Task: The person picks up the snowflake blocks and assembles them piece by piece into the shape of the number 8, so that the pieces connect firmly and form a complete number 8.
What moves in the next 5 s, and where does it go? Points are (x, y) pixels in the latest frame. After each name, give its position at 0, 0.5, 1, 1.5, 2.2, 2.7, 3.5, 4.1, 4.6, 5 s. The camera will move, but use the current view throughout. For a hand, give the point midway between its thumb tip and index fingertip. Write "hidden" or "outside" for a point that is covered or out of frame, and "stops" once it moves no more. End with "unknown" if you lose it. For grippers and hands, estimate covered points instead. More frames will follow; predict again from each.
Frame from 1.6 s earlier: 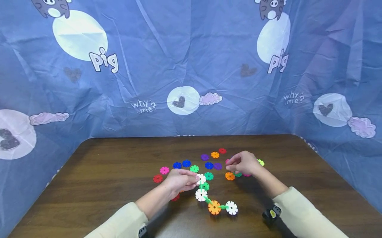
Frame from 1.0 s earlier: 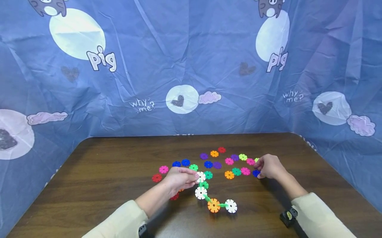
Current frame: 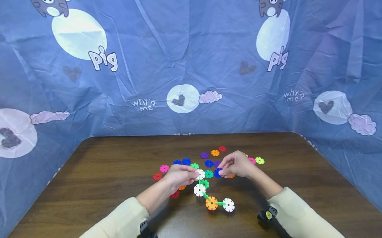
chain of interlocked snowflake blocks: (205, 196) (203, 198) (201, 200) (202, 200) (207, 200) (207, 199) (200, 196) (197, 201) (198, 198) (213, 196)
blue snowflake block: (218, 173) (207, 170) (203, 171) (203, 171) (205, 170) (205, 170) (204, 169) (204, 174) (202, 171) (204, 168)
orange snowflake block: (230, 175) (230, 175) (230, 175) (230, 175) (230, 175) (230, 174) (216, 166) (212, 171) (210, 168) (208, 163)
right hand: (216, 169) (206, 167) (203, 168) (202, 170) (219, 165) (226, 171) (212, 163) (208, 167) (205, 162) (206, 158)

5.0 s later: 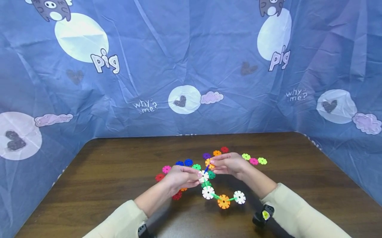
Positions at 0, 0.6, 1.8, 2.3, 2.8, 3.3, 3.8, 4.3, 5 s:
chain of interlocked snowflake blocks: (215, 197) (228, 204) (223, 204) (220, 207) (218, 208) (217, 208) (218, 208) (225, 207) (228, 203)
blue snowflake block: (207, 169) (207, 182) (203, 183) (201, 184) (200, 184) (199, 184) (199, 183) (203, 184) (203, 185)
orange snowflake block: (210, 163) (208, 174) (203, 175) stops
green snowflake block: hidden hidden (239, 171) (233, 170) (212, 170) (209, 170) (208, 168) stops
right hand: (208, 159) (204, 168) (234, 168) (230, 167) (211, 167) (208, 167) (206, 168) (206, 168) (236, 164)

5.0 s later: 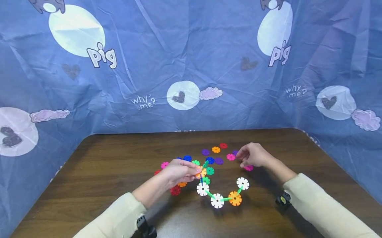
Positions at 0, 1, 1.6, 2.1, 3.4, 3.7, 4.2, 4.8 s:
chain of interlocked snowflake blocks: (226, 199) (221, 199) (216, 204) (214, 206) (233, 198) (236, 203) (234, 206) (231, 204)
blue snowflake block: (202, 181) (199, 179) (198, 178) (197, 180) (208, 188) (209, 193) (206, 198) (202, 195)
orange snowflake block: (201, 173) (199, 171) (200, 171) (200, 173) (204, 179) (204, 183) (201, 190) (198, 186)
green snowflake block: (205, 165) (204, 164) (206, 165) (206, 167) (206, 171) (206, 176) (203, 181) (199, 178)
pink snowflake block: (248, 167) (238, 164) (218, 161) (213, 163) (209, 164) (208, 169) (206, 173) (202, 171)
right hand: (235, 161) (233, 161) (216, 158) (211, 159) (208, 159) (207, 164) (204, 167) (245, 150)

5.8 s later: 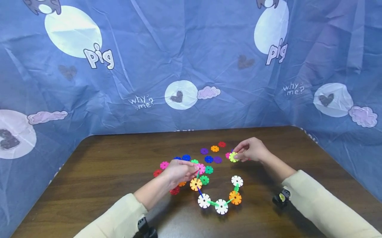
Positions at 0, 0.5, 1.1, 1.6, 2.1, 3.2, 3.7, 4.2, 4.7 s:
chain of interlocked snowflake blocks: (229, 202) (228, 203) (229, 208) (237, 206) (236, 208) (230, 202) (230, 202) (226, 195) (224, 199)
blue snowflake block: (200, 192) (200, 194) (199, 196) (208, 200) (206, 204) (200, 197) (200, 196) (197, 189) (196, 191)
orange snowflake block: (196, 184) (195, 185) (195, 187) (202, 191) (200, 196) (195, 189) (195, 188) (192, 181) (192, 182)
green snowflake block: (198, 176) (197, 177) (198, 179) (203, 183) (201, 187) (197, 181) (196, 179) (194, 173) (194, 174)
pink snowflake block: (200, 169) (200, 170) (201, 171) (204, 175) (202, 180) (198, 173) (199, 171) (196, 166) (197, 167)
lime yellow snowflake block: (233, 157) (209, 164) (206, 167) (208, 169) (206, 172) (204, 166) (203, 165) (202, 160) (202, 162)
pink snowflake block: (251, 156) (251, 156) (251, 156) (251, 156) (251, 156) (250, 156) (237, 159) (219, 155) (210, 158)
left hand: (197, 166) (196, 166) (199, 167) (202, 171) (200, 174) (196, 168) (196, 167) (194, 163) (193, 163)
right hand: (231, 154) (210, 161) (207, 164) (208, 165) (206, 167) (245, 155) (232, 155) (217, 151) (208, 154)

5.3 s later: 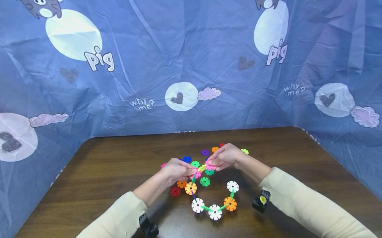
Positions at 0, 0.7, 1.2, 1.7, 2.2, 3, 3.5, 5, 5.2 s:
chain of interlocked snowflake blocks: (223, 208) (223, 210) (224, 203) (237, 184) (239, 193) (236, 196) (235, 193) (232, 195) (233, 196)
blue snowflake block: (194, 197) (195, 196) (196, 194) (212, 191) (216, 203) (213, 207) (211, 205) (207, 206) (208, 207)
orange snowflake block: (191, 188) (192, 188) (193, 185) (205, 185) (207, 197) (205, 203) (202, 201) (199, 202) (199, 203)
green snowflake block: (193, 180) (195, 180) (195, 177) (202, 178) (204, 189) (202, 194) (199, 192) stops
pink snowflake block: (196, 173) (198, 172) (197, 170) (201, 170) (201, 181) (198, 185) (195, 184) stops
lime yellow snowflake block: (202, 168) (205, 168) (203, 165) (203, 163) (203, 172) (200, 177) (197, 176) stops
pink snowflake block: (210, 165) (213, 167) (211, 163) (207, 156) (205, 165) (202, 170) (199, 169) stops
pink snowflake block: hidden hidden hidden hidden hidden hidden (231, 157) (225, 157) (223, 160)
right hand: (206, 161) (208, 164) (205, 158) (206, 153) (204, 162) (205, 160) (225, 150) (222, 155) (220, 157)

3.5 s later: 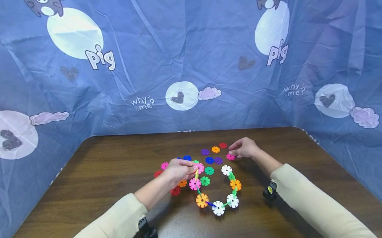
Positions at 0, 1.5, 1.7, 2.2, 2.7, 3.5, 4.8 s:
chain of interlocked snowflake blocks: (235, 192) (232, 195) (232, 195) (232, 196) (232, 197) (235, 201) (235, 188)
pink snowflake block: (231, 157) (225, 157) (223, 159) (213, 162) (206, 163) (208, 166) (203, 162)
right hand: (225, 150) (222, 154) (220, 157) (210, 160) (205, 162) (206, 166) (237, 148)

